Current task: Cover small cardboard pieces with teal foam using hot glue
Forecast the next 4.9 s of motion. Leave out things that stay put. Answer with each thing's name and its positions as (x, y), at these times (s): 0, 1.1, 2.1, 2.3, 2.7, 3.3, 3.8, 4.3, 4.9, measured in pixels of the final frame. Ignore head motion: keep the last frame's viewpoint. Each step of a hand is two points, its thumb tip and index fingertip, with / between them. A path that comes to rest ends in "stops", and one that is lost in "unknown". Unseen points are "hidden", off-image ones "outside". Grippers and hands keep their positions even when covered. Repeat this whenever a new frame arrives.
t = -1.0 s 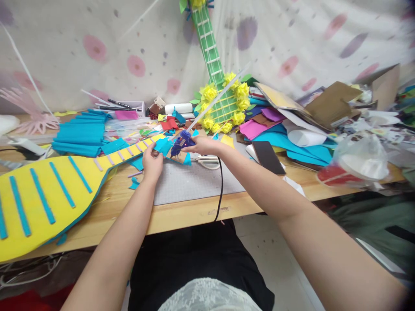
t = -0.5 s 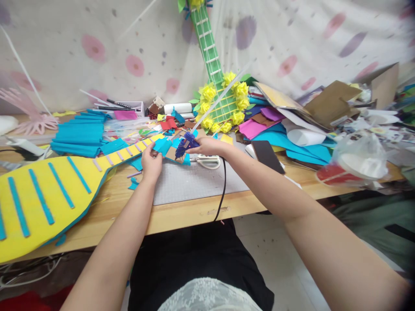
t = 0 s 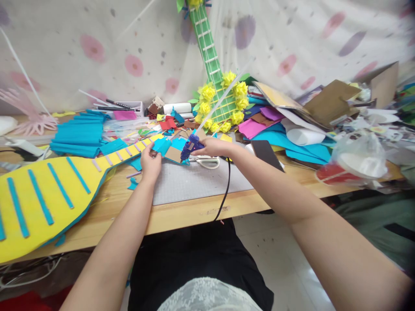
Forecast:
blue hot glue gun: (192, 144) (196, 138) (192, 142) (192, 143) (189, 140) (181, 132) (196, 139) (191, 139) (177, 139)
right hand: (191, 155)/(197, 153) (196, 148)/(199, 144) (192, 153)/(196, 150) (192, 154)/(197, 151) (189, 150)/(194, 148) (180, 142)/(186, 140) (196, 147)/(201, 148) (191, 148)/(196, 146) (176, 150)/(182, 146)

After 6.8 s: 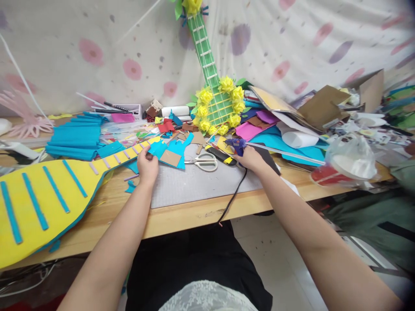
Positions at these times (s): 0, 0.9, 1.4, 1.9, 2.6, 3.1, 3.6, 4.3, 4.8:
teal foam sheet with small cardboard piece: (169, 154) (161, 147) (168, 147) (172, 148) (174, 150) (176, 149) (174, 150) (167, 144) (170, 145)
left hand: (154, 157)/(150, 146) (149, 154)/(142, 144) (153, 154)/(146, 143) (171, 160)/(170, 155) (165, 155)/(167, 154) (169, 156)/(167, 156) (171, 159)/(167, 159) (170, 153)/(164, 157) (172, 155)/(166, 157)
right hand: (234, 155)/(242, 149) (174, 148)/(181, 144) (176, 151)/(181, 143) (181, 152)/(181, 141) (182, 155)/(184, 142) (182, 155)/(183, 142) (181, 157)/(180, 142) (174, 152)/(173, 140) (180, 150)/(181, 139)

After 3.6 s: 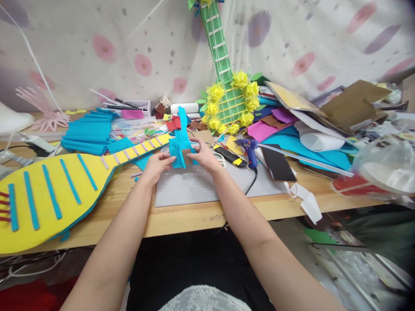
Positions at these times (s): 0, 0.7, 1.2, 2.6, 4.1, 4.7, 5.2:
teal foam sheet with small cardboard piece: (181, 149) (174, 142) (177, 143) (178, 148) (178, 154) (173, 152) (173, 152)
left hand: (178, 158)/(173, 157) (176, 152)/(170, 155) (179, 153)/(173, 156) (178, 155)/(176, 154) (179, 153)/(174, 149) (176, 152)/(170, 149) (177, 153)/(168, 149)
right hand: (187, 156)/(187, 140) (180, 151)/(180, 138) (187, 149)/(189, 138) (187, 146)/(193, 142) (179, 152)/(188, 147) (173, 151)/(183, 147) (175, 152)/(183, 147)

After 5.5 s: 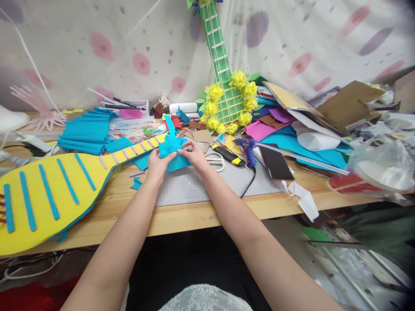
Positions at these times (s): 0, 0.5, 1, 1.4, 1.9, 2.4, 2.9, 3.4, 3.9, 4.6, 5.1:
teal foam sheet with small cardboard piece: (172, 150) (173, 149) (175, 150) (173, 147) (175, 142) (177, 141) (174, 141) (174, 140) (173, 140) (173, 143) (170, 146)
left hand: (177, 153)/(167, 148) (172, 149)/(164, 146) (173, 148)/(171, 148) (176, 150)/(172, 148) (177, 152)/(173, 149) (172, 148)/(169, 151) (179, 153)/(173, 151) (179, 156)/(175, 150) (179, 155)/(175, 150) (172, 150)/(173, 150) (172, 153)/(171, 153)
right hand: (175, 150)/(184, 147) (176, 151)/(186, 148) (179, 148)/(187, 145) (176, 153)/(186, 148) (179, 150)/(188, 145) (180, 152)/(189, 144) (176, 156)/(186, 147) (177, 154)/(189, 146) (177, 155)/(187, 146) (176, 154)/(185, 146) (174, 160)/(174, 155)

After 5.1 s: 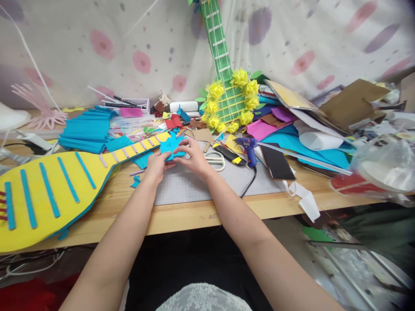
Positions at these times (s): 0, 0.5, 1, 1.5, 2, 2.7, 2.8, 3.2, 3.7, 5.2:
left hand: (172, 152)/(172, 152) (174, 153)/(172, 153) (174, 154)/(174, 154) (169, 149)/(166, 154) (177, 153)/(175, 152) (179, 153)/(167, 144) (179, 153)/(166, 144) (182, 154)/(169, 147) (160, 145)/(147, 142) (173, 149)/(164, 144)
right hand: (174, 159)/(174, 153) (175, 156)/(176, 157) (175, 154)/(176, 156) (177, 152)/(178, 155) (176, 154)/(178, 155) (177, 149)/(186, 140) (179, 148)/(185, 141) (181, 147)/(188, 140) (181, 149)/(192, 144) (241, 155)/(252, 151)

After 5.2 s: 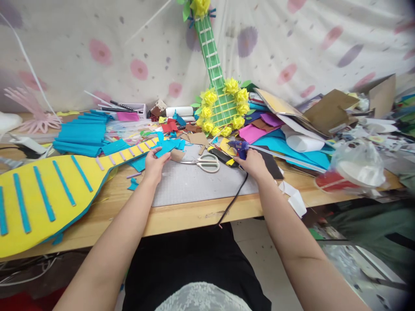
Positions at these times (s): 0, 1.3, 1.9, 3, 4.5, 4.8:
blue hot glue gun: (241, 148) (246, 131) (193, 142) (196, 141) (188, 145) (188, 145)
right hand: (235, 158)/(244, 153) (238, 135)/(240, 138) (189, 148)/(193, 151) (191, 148)/(194, 142) (186, 151)/(188, 145) (185, 152)/(188, 145)

